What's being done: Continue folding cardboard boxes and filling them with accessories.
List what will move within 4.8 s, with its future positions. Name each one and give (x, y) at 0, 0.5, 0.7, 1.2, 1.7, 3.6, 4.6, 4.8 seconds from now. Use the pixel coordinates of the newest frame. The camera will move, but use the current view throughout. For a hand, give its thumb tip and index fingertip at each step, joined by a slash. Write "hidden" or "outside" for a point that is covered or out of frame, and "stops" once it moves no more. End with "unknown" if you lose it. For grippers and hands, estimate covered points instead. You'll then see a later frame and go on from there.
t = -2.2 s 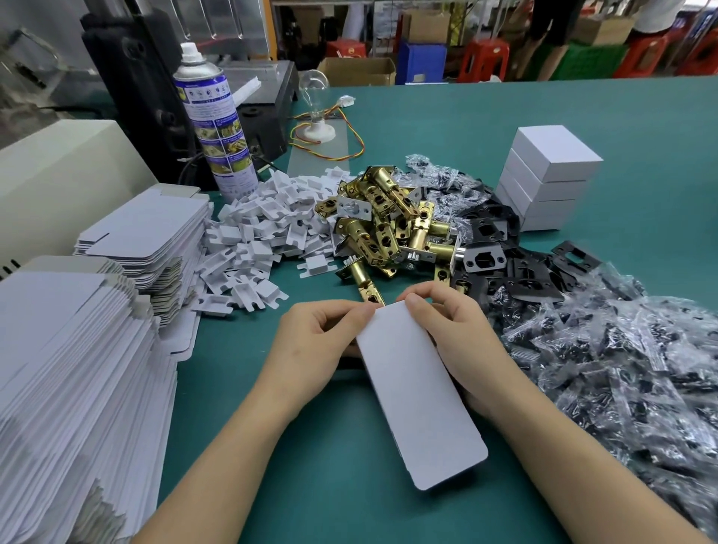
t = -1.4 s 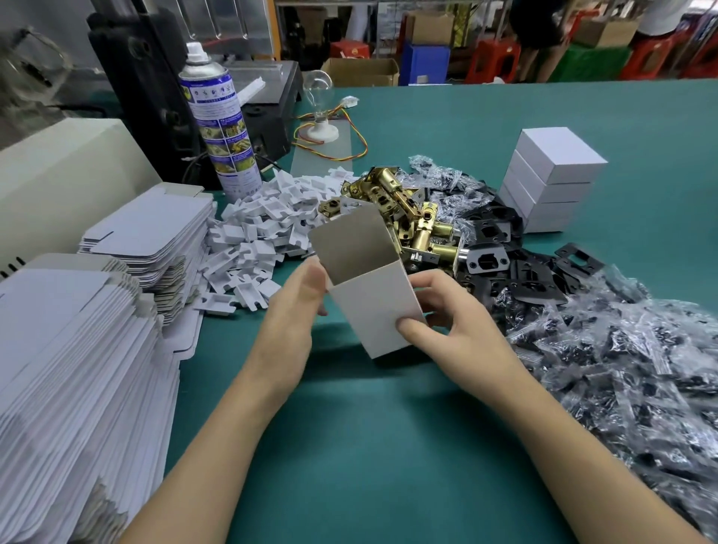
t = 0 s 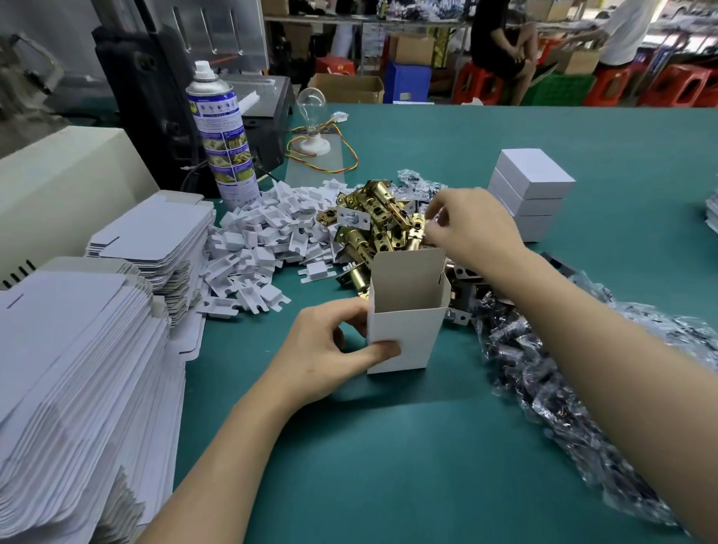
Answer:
white cardboard box: (406, 316) (406, 319) (407, 318) (397, 314) (391, 320) (396, 332) (396, 330) (398, 314)
brass door latch: (388, 203) (395, 188) (423, 170) (421, 258) (407, 289) hidden hidden (401, 293)
right hand: (430, 219)/(428, 213) (410, 188)/(424, 210) (441, 140)/(452, 167) (449, 211)/(464, 246) (399, 282)/(448, 289) (257, 239)/(281, 198) (376, 276)/(358, 263) (397, 242)/(380, 227)

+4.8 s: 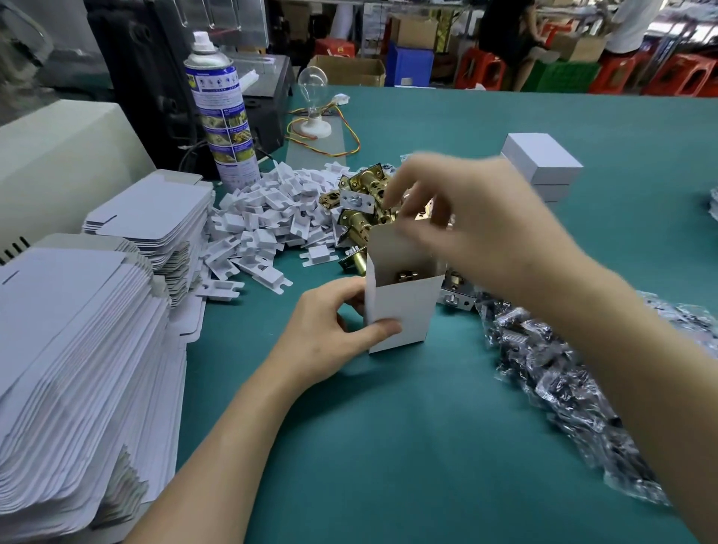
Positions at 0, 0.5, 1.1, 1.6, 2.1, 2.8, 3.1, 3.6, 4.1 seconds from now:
brass door latch: (406, 276) (406, 276) (406, 275) (405, 275) (415, 290) (411, 284) (409, 282) stops
black metal strike plate: hidden hidden (477, 252) (437, 187) (426, 263) (390, 290) hidden hidden hidden
right hand: (406, 222)/(389, 206) (465, 246)/(466, 242) (470, 257)/(486, 237) (453, 196)/(440, 177) (441, 254)/(430, 250) (395, 277)/(425, 301) (401, 256)/(391, 271) (495, 297)/(484, 288) (482, 262)/(486, 263)

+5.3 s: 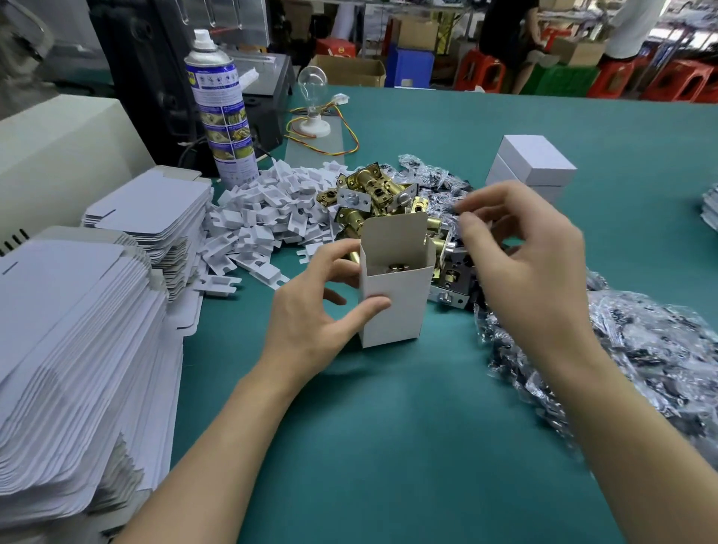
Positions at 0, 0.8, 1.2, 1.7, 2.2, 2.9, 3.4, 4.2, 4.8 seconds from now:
left hand: (388, 298)/(360, 238) (371, 279)/(373, 253) (356, 267)/(374, 269) (362, 277)/(385, 249) (364, 275)/(380, 266) (367, 269)/(379, 257) (361, 270)/(380, 259) (378, 281)/(383, 269) (378, 276)/(380, 260)
right hand: (466, 217)/(457, 213) (412, 244)/(387, 257) (416, 264)/(426, 248) (416, 267)/(424, 259) (431, 262)/(396, 261) (411, 263)/(395, 257) (419, 275)/(392, 261) (405, 287)/(393, 263) (410, 278)/(410, 239)

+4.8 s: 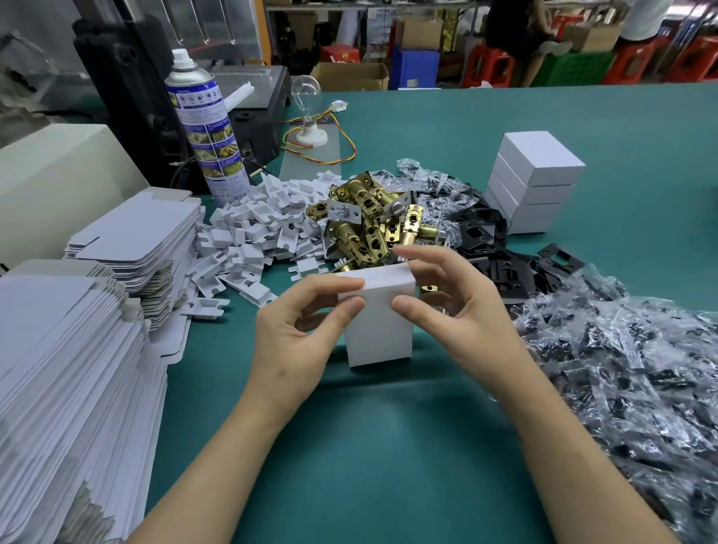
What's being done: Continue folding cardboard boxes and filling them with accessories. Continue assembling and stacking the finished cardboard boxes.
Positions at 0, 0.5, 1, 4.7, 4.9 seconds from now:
white cardboard box: (377, 316) (346, 290) (464, 162) (545, 137) (545, 137)
white cardboard box blank: hidden hidden hidden (223, 153) (302, 210)
left hand: (360, 298)/(361, 281) (298, 271)/(301, 262) (289, 264)/(308, 251) (294, 271)/(300, 270) (289, 295)/(287, 268)
right hand: (395, 298)/(394, 256) (346, 339)/(372, 270) (473, 181)/(505, 164) (304, 115)/(300, 110) (393, 142)/(388, 143)

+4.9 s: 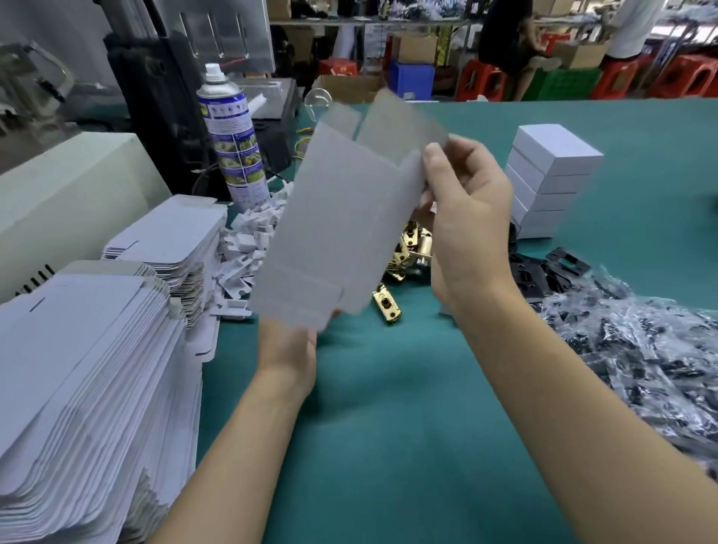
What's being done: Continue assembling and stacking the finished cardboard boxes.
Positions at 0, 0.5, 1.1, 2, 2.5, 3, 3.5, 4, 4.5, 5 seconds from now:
white cardboard box blank: (342, 213) (374, 314) (396, 338) (383, 303) (391, 284) (402, 302) (396, 309) (407, 308) (402, 310) (409, 330)
left hand: (319, 295)/(317, 269) (368, 280)/(421, 303) (427, 313)/(427, 308) (364, 278)/(385, 286) (375, 291)/(383, 298) (384, 295)/(389, 304) (369, 280)/(343, 249) (392, 297)/(362, 230) (374, 278)/(362, 230) (381, 288)/(383, 258)
right hand: (429, 152)/(425, 153) (424, 255)/(427, 241) (413, 273)/(441, 292) (405, 284)/(398, 284) (412, 286)/(402, 277) (419, 277)/(415, 279) (419, 271)/(415, 248) (421, 263)/(426, 216) (425, 263)/(423, 238) (432, 271)/(426, 270)

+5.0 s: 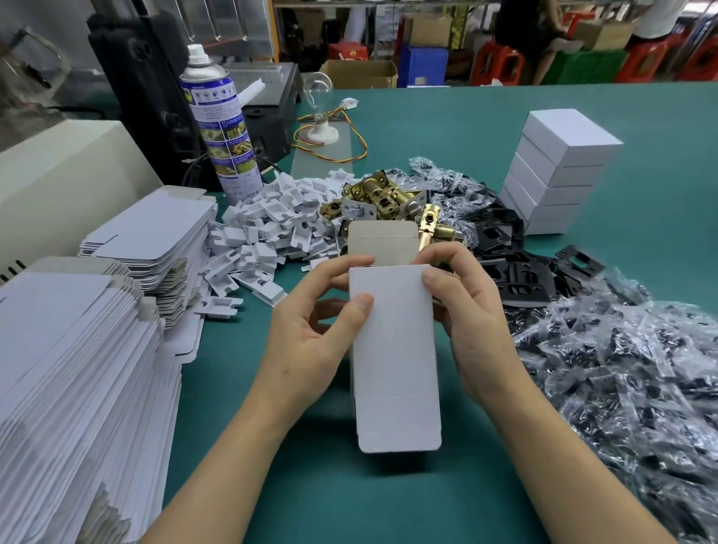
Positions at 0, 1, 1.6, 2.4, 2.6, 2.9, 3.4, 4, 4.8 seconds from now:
white cardboard box blank: (394, 339) (375, 376) (379, 381) (376, 375) (388, 372) (392, 377) (395, 380) (403, 388) (394, 378)
left hand: (364, 292)/(368, 259) (367, 291)/(379, 291) (374, 301)/(386, 303) (372, 294)/(370, 279) (377, 302)/(373, 269) (379, 310)/(373, 263) (382, 313)/(376, 266) (397, 323)/(398, 280) (404, 319)/(388, 290)
right hand: (422, 274)/(414, 272) (405, 298)/(384, 277) (404, 308)/(388, 270) (397, 278)/(377, 281) (403, 270)/(385, 278) (408, 272)/(383, 280) (406, 281)/(387, 282) (412, 295)/(408, 301) (413, 285)/(407, 285)

